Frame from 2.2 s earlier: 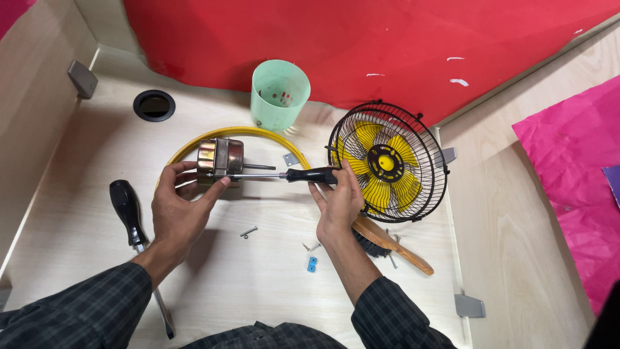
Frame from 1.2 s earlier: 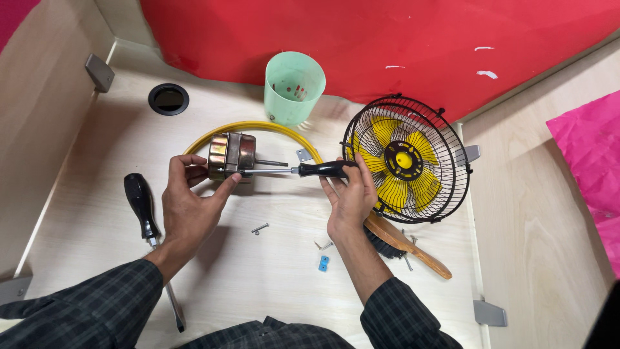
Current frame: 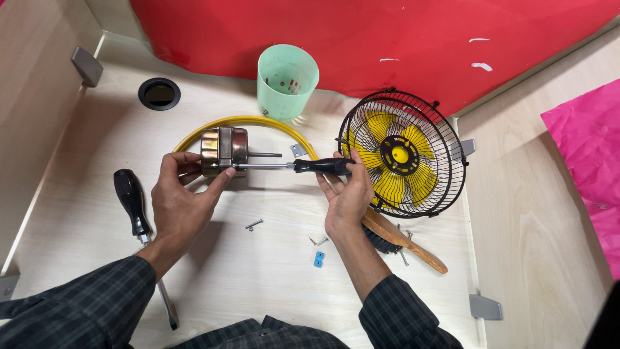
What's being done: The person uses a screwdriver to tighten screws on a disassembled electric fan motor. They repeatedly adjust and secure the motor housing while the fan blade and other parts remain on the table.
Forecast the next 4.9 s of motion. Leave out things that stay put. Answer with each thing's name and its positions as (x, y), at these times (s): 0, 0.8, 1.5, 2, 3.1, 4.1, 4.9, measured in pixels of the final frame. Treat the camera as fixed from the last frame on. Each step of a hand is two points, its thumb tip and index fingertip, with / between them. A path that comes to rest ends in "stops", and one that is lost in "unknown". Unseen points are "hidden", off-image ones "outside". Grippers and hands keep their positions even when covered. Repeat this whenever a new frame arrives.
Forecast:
black-handled Phillips screwdriver: (298, 166) (296, 165) (296, 164) (297, 164) (301, 166) (278, 206) (276, 205)
left hand: (231, 177)/(199, 160) (228, 174)/(197, 160) (228, 173)/(197, 161) (227, 175)/(197, 162) (228, 174)/(198, 163) (208, 165)/(201, 168) (213, 167)/(201, 167)
right hand: (350, 164)/(352, 149) (350, 163)/(353, 151) (348, 158)/(349, 149) (354, 163)/(353, 151) (354, 152)/(347, 153) (237, 165)/(252, 154) (233, 165)/(246, 159)

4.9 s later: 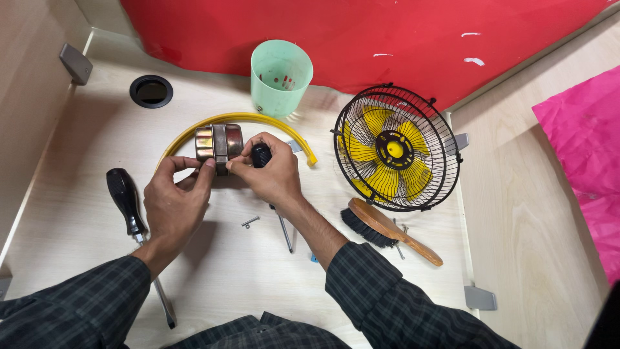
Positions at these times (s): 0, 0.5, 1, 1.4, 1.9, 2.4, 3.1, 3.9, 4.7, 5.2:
black-handled Phillips screwdriver: (274, 204) (277, 206) (294, 160) (305, 160) (300, 160) (299, 161) (297, 159) (296, 162) stops
left hand: (211, 166)/(198, 167) (211, 172)/(198, 165) (233, 173)/(193, 157) (232, 173)/(194, 154) (230, 173)/(208, 164) (231, 173)/(208, 165) (230, 175)/(198, 161) stops
right hand: (231, 164)/(244, 158) (240, 160)/(251, 156) (328, 137)/(340, 129) (346, 148)/(356, 147) (341, 149)/(352, 149) (341, 149)/(349, 149) (336, 148)/(346, 145) (340, 158)/(352, 151) stops

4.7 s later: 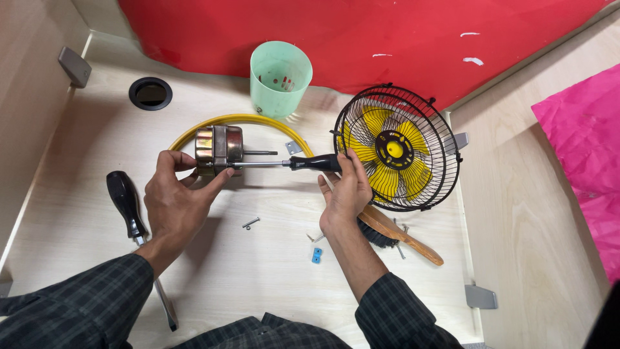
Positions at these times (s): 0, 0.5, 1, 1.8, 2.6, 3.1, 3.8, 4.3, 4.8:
black-handled Phillips screwdriver: (294, 164) (294, 164) (293, 166) (295, 166) (286, 208) (272, 204) stops
left hand: (227, 174)/(194, 162) (227, 174)/(194, 162) (225, 174)/(193, 162) (226, 175)/(193, 162) (222, 168)/(202, 169) (214, 166)/(206, 167) stops
right hand: (342, 157)/(346, 148) (340, 156)/(345, 148) (344, 161)/(346, 149) (348, 158)/(342, 150) (255, 159)/(269, 152) (230, 164)/(244, 156) stops

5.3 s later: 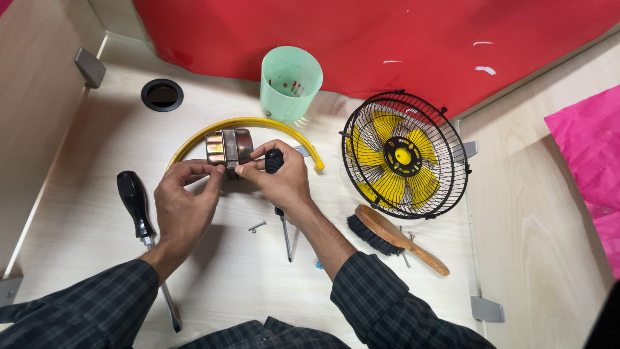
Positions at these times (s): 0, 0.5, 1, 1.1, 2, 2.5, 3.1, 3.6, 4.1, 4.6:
black-handled Phillips screwdriver: (280, 209) (280, 208) (279, 209) (279, 209) (279, 208) (280, 208) (280, 208) (285, 209) (288, 186) (279, 207)
right hand: (239, 170)/(251, 159) (239, 167)/(252, 157) (240, 170)/(252, 158) (240, 169)/(251, 157) (239, 170)/(252, 158) (239, 168)/(253, 157) (240, 169)/(253, 157) (245, 163)/(258, 154) (314, 152)/(317, 137) (239, 166)/(260, 159)

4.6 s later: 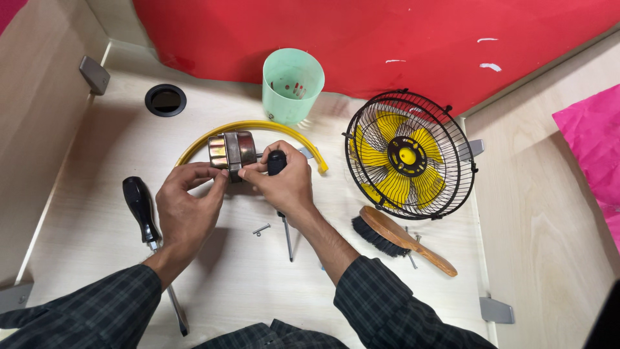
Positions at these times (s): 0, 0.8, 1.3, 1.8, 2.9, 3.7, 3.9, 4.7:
black-handled Phillips screwdriver: (282, 210) (282, 214) (286, 215) (309, 163) (311, 162) (310, 162) (309, 162) (305, 164)
left hand: (227, 177)/(222, 177) (226, 177)/(221, 180) (222, 174)/(217, 177) (228, 178)/(221, 178) (241, 185)/(220, 176) (241, 185)/(220, 176) (240, 185)/(221, 176) (239, 186)/(203, 165)
right hand: (242, 171)/(262, 163) (245, 175)/(261, 167) (258, 166)/(280, 168) (348, 141)/(353, 142) (354, 145)/(361, 147) (350, 147)/(359, 148) (353, 143)/(350, 144) (344, 148)/(354, 143)

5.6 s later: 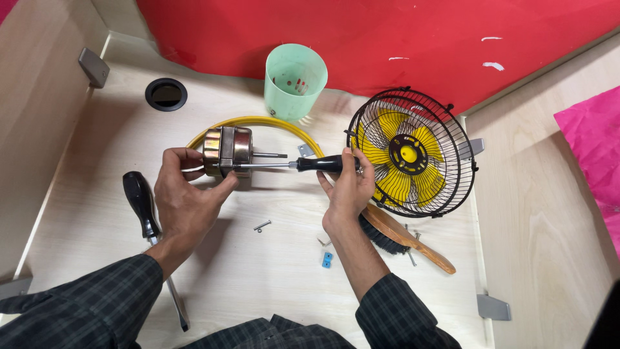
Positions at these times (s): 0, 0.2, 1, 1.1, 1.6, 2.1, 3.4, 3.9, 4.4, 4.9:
black-handled Phillips screwdriver: (301, 164) (303, 165) (303, 164) (303, 162) (312, 176) (286, 205) (301, 157) (307, 154) stops
left hand: (235, 177)/(199, 156) (238, 177)/(201, 157) (235, 177)/(210, 163) (236, 178)/(210, 164) (237, 179)/(214, 167) (225, 171)/(218, 172) (220, 167)/(216, 171) stops
right hand: (348, 152)/(350, 149) (355, 155)/(350, 147) (350, 161)/(353, 146) (347, 157)/(356, 146) (357, 154)/(359, 152) (243, 162)/(267, 148) (338, 131)/(347, 129) (343, 136)/(355, 138) stops

